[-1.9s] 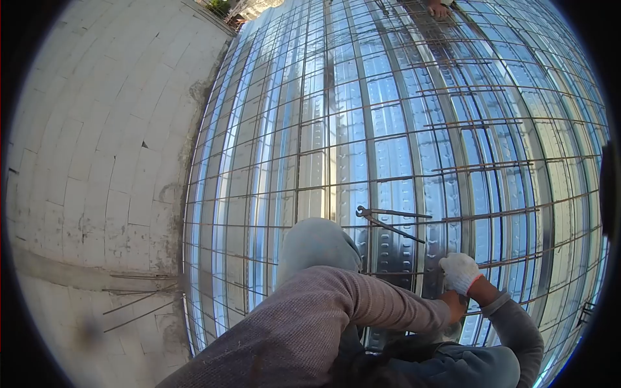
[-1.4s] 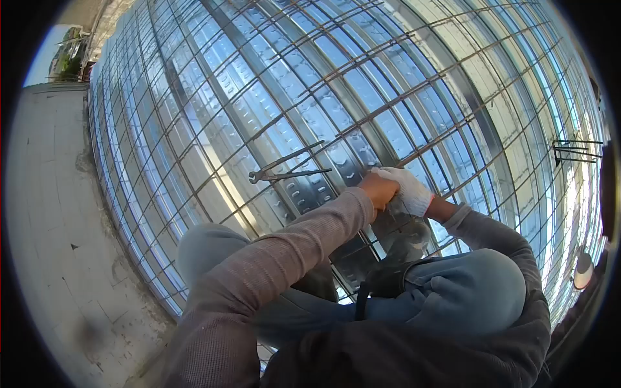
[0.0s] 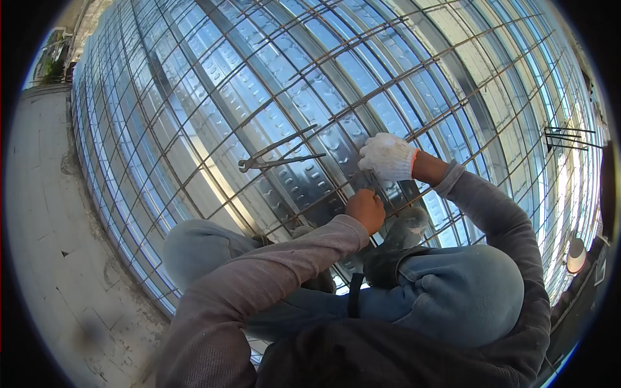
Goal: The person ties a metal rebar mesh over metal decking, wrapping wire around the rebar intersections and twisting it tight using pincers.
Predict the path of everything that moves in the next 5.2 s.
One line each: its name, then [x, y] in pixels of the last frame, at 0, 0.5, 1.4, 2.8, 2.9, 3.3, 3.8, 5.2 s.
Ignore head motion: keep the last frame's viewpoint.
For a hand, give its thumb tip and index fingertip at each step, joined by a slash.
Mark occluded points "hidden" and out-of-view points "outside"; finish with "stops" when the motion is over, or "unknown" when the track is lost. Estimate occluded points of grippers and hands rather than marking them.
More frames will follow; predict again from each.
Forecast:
dark metal pincers: [277, 157] [268, 160] [414, 198] [394, 197] [399, 199] [391, 173] [399, 193] [409, 183]
left hand: [379, 195]/[372, 195] [393, 199]/[384, 199] [373, 199]/[369, 192] [377, 194]/[370, 191] [382, 185]/[379, 196] [401, 166]/[405, 173] [382, 171]/[397, 174] [391, 160]/[400, 169]
right hand: [376, 166]/[365, 162] [299, 157]/[279, 142] [421, 216]/[410, 211] [396, 213]/[393, 216] [395, 216]/[397, 218] [408, 208]/[412, 191] [401, 220]/[400, 223] [409, 212]/[419, 189]

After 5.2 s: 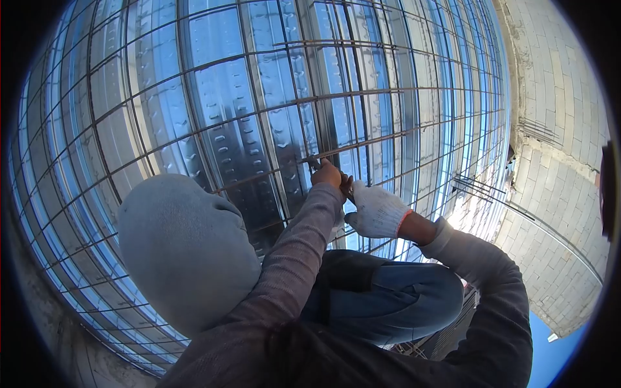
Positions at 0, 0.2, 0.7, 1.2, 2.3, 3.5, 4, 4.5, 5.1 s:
dark metal pincers: [343, 185] [337, 200] [341, 183] [337, 195] [342, 196] [336, 195] [340, 196] [343, 190] [344, 198]
left hand: [326, 159]/[333, 170] [316, 160]/[327, 172] [324, 157]/[338, 170] [318, 159]/[332, 169] [331, 162]/[341, 166] [314, 163]/[331, 170] [321, 154]/[329, 172] [336, 166]/[336, 178] [345, 173]/[344, 180]
right hand: [356, 213]/[366, 195] [373, 183]/[366, 205] [359, 215]/[366, 214] [348, 224]/[347, 225] [365, 182]/[372, 198] [350, 197]/[340, 215] [348, 210]/[347, 212] [351, 214]/[361, 200] [353, 221]/[338, 219]

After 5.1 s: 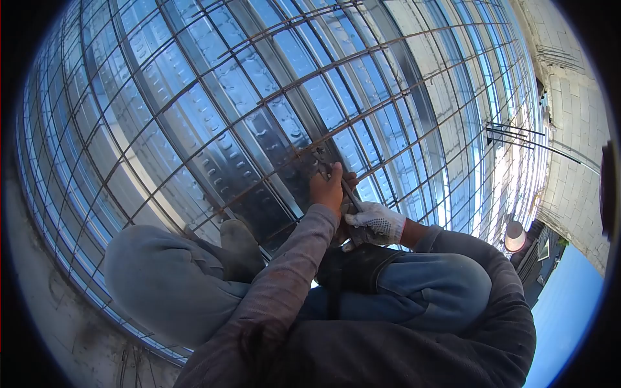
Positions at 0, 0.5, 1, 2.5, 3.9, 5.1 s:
dark metal pincers: [341, 188] [381, 112] [375, 102] [410, 195] [323, 264] [327, 264]
left hand: [337, 159]/[341, 167] [427, 94]/[430, 94] [411, 57]/[407, 78] [454, 183]/[437, 183] [341, 263]/[332, 252] [358, 174]/[365, 166]
right hand: [350, 215]/[337, 214] [401, 194]/[378, 166] [385, 238]/[372, 220] [414, 224]/[411, 220] [405, 189]/[402, 184] [395, 193]/[391, 188]

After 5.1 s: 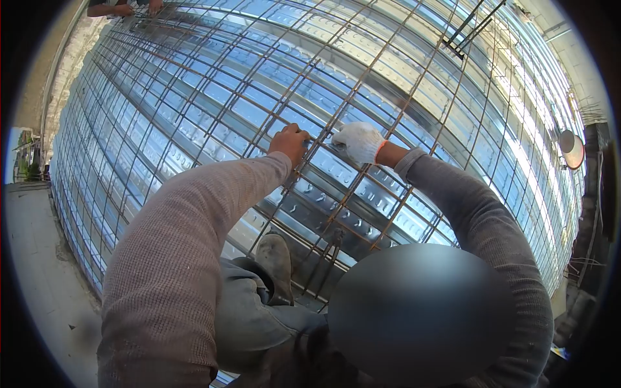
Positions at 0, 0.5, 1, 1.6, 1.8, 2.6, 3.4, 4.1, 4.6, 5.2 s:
left hand: [302, 149]/[307, 139] [297, 149]/[300, 140] [317, 140]/[310, 134] [320, 157]/[316, 145] [315, 153]/[312, 149] [313, 146]/[315, 150] [339, 109]/[341, 112] [433, 124]/[432, 110] outside [321, 233]/[320, 229]
right hand: [346, 147]/[341, 145] [342, 145]/[338, 142] [331, 143]/[332, 143] [295, 158]/[296, 161] [317, 156]/[316, 151] [315, 139]/[316, 135] [316, 149]/[316, 148] [308, 141]/[309, 124] [317, 225]/[313, 189] [311, 250]/[336, 245]

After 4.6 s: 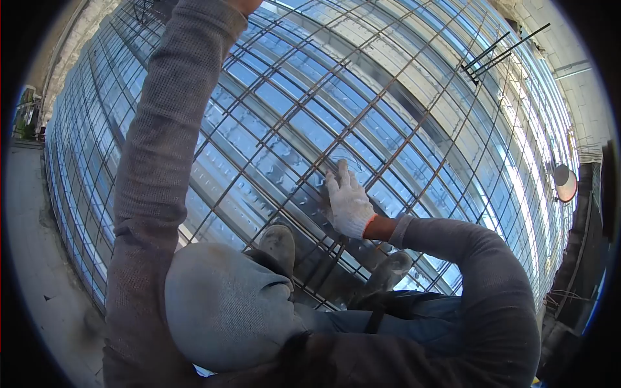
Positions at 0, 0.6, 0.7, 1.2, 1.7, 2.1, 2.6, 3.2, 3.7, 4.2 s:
dark metal pincers: [330, 257] [334, 245] [333, 245] [345, 239] [383, 230] [420, 138] [358, 137] [352, 133] [358, 150] [360, 130]
left hand: outside [331, 228]/[328, 224] [331, 231]/[326, 224] [342, 224]/[357, 227] [347, 190]/[364, 198] [365, 142]/[369, 150] [372, 179]/[346, 150] [373, 170]/[351, 153] [354, 149]/[365, 151] [358, 120]/[366, 122]
right hand: [332, 218]/[335, 182] [318, 244]/[343, 243] [323, 242]/[340, 242] [342, 223]/[346, 219] [388, 242]/[385, 250] [439, 154]/[437, 148] [384, 150]/[387, 140] [382, 133]/[388, 131] [375, 171]/[386, 170] [385, 137]/[393, 126]

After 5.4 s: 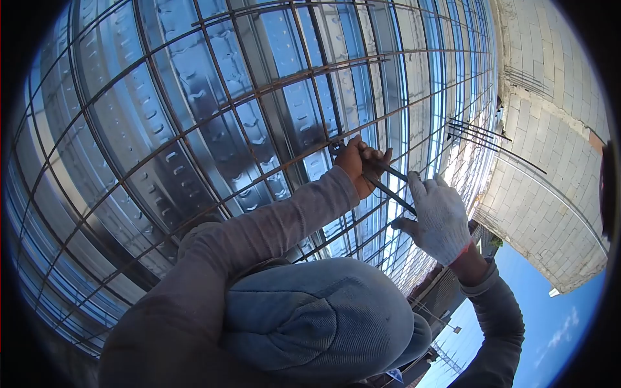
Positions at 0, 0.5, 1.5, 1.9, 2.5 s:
dark metal pincers: [379, 176] [377, 181] [379, 180] [358, 205] [299, 190]
left hand: [360, 137]/[360, 150] [362, 135]/[367, 148] [361, 144]/[369, 150] [358, 165]/[363, 172] [321, 179]/[314, 168]
right hand: [399, 215]/[416, 183] [397, 191]/[400, 208] [382, 207]/[404, 193] [381, 221]/[362, 234] [335, 234]/[302, 246]

